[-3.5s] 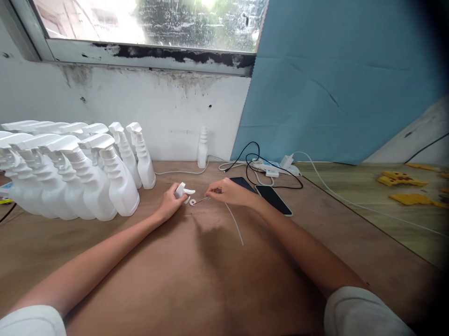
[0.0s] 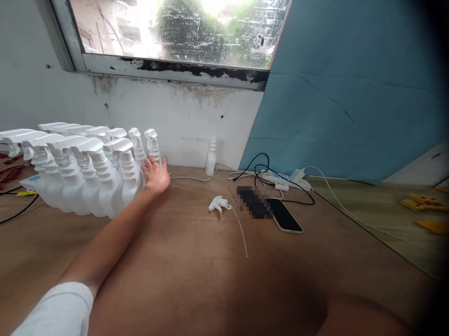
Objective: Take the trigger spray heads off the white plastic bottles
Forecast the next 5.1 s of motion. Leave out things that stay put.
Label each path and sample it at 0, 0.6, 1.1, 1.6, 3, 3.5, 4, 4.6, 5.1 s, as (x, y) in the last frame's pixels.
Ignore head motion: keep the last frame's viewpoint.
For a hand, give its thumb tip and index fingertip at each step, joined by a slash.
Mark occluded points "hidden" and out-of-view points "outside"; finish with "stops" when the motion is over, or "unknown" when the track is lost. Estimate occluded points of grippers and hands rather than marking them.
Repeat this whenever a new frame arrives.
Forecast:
white plastic bottle: (156, 162) (173, 174) (207, 177) (240, 190) (214, 215) (195, 159) (200, 155) stops
white trigger spray head: (151, 135) (172, 134) (224, 126) (272, 149) outside outside outside (256, 155) (208, 197)
thin translucent dip tube: hidden hidden hidden hidden (332, 162) (335, 181) (338, 197) (285, 223) (256, 238)
left hand: (169, 173)/(164, 159) (180, 173)/(178, 160) (211, 186)/(217, 172) (233, 215)/(245, 201) (206, 197)/(232, 193) (197, 163)/(191, 152) (202, 158)/(197, 155) (204, 166)/(196, 156) (206, 189)/(212, 195)

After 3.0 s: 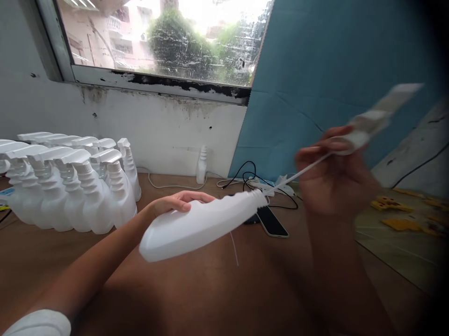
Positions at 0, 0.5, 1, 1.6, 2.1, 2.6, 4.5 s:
small metal screwdriver: (223, 205) (223, 205) (223, 205) (223, 205) (223, 205) (223, 205) (205, 208)
white plastic bottle: (200, 226) (185, 169) (190, 164) stops
white trigger spray head: (379, 114) (382, 116) (384, 118) (239, 166) (197, 207) (189, 213) hidden
thin translucent dip tube: (302, 173) (306, 189) (310, 203) (267, 229) (243, 245) (241, 258) (235, 251)
left hand: (194, 207)/(219, 203) (187, 172)/(181, 161) (192, 167)/(187, 164) (194, 174)/(186, 165) (195, 199)/(202, 204) (194, 208)/(194, 212) unknown

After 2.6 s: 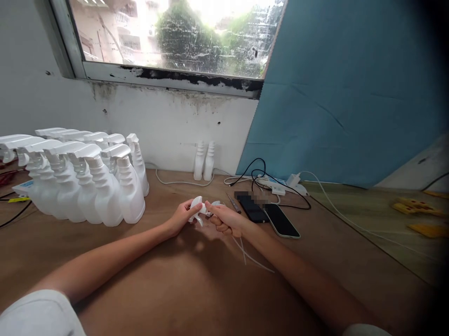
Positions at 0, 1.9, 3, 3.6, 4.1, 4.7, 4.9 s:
small metal screwdriver: (233, 203) (213, 204) (210, 210) (209, 216) (215, 209) (215, 214) (216, 214)
thin translucent dip tube: (251, 257) (246, 249) stops
right hand: (205, 200)/(208, 215) (216, 208)/(215, 209) (210, 211)/(214, 215) (210, 217)/(213, 221) (212, 210)/(216, 215) (212, 214)/(219, 220) (212, 214)/(221, 220)

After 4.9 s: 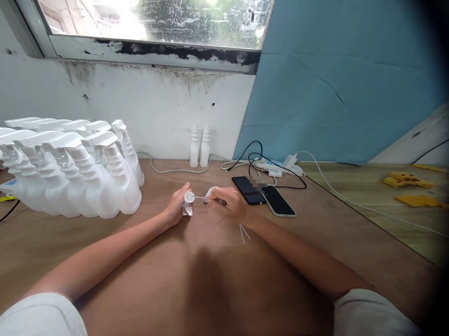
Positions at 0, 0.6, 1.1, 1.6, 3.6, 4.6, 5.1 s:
small metal screwdriver: (213, 200) (212, 190) (211, 189) (210, 191) hidden (226, 196) (226, 196)
white trigger spray head: (188, 202) (187, 202) (187, 201) (189, 203) (199, 206) stops
white plastic bottle: (124, 185) (124, 185) (124, 185) (124, 185) (159, 173) (198, 167) (201, 167)
white trigger spray head: (104, 140) (104, 140) (104, 140) (104, 140) (173, 106) (217, 104) (363, 57)
left hand: (191, 183)/(191, 194) (191, 182)/(191, 194) (190, 182)/(191, 193) (194, 184)/(193, 196) (201, 193)/(192, 186) (190, 192)/(197, 184) (186, 186)/(191, 177)
right hand: (209, 200)/(218, 205) (215, 187)/(222, 189) (217, 187)/(222, 189) (214, 187)/(218, 192) (175, 125)/(173, 125) (223, 122)/(217, 118) (334, 92)/(346, 76)

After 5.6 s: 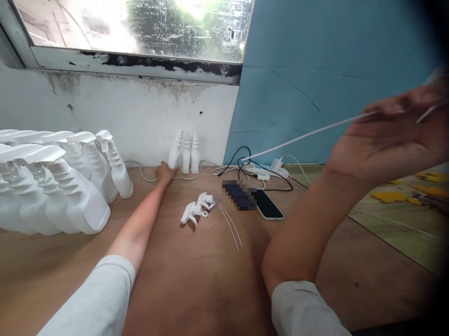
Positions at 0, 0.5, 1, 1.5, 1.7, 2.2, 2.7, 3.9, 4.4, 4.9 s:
small metal screwdriver: (215, 203) (215, 203) (215, 203) (215, 203) (215, 203) (215, 203) (217, 200) (193, 209) stops
white trigger spray head: (436, 93) (403, 72) (219, 148) (184, 194) (186, 195) (171, 196) (168, 200) (174, 206) stops
thin translucent dip tube: (305, 136) (279, 142) (241, 211) (231, 244) (233, 244) (240, 222) (249, 243) stops
left hand: (180, 168)/(169, 165) (186, 169)/(171, 167) (178, 162)/(171, 158) (188, 190)/(189, 193) (189, 188)/(188, 193) (172, 182)/(172, 189) (170, 186)/(172, 194) (177, 192)/(179, 202) stops
right hand: (445, 117)/outside (390, 97)/(397, 73) (230, 151)/(226, 151) (190, 191)/(196, 203) (188, 191)/(198, 203) (217, 174)/(217, 181) (219, 200)/(215, 200) (186, 209)/(187, 209) (185, 213)/(185, 216) (185, 211)/(184, 213)

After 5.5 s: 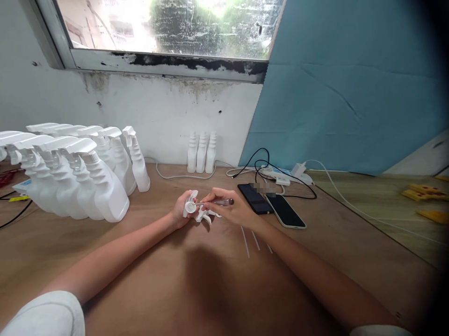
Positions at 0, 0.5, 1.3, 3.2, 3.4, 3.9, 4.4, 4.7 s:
small metal screwdriver: (219, 203) (221, 197) (220, 198) (239, 208) (239, 208) hidden hidden hidden
white bottle with spray head: (107, 188) (107, 188) (107, 188) (107, 188) (107, 188) (113, 194) (124, 204) (208, 230)
left hand: (195, 191)/(194, 202) (194, 190)/(194, 202) (196, 191)/(196, 201) (99, 184)/(86, 166) unknown
right hand: (204, 204)/(205, 206) (209, 199)/(210, 201) (211, 199)/(214, 202) (235, 196)/(232, 201) (229, 201)/(229, 206) (228, 201)/(229, 207) (213, 199)/(206, 197) (204, 184)/(201, 173)

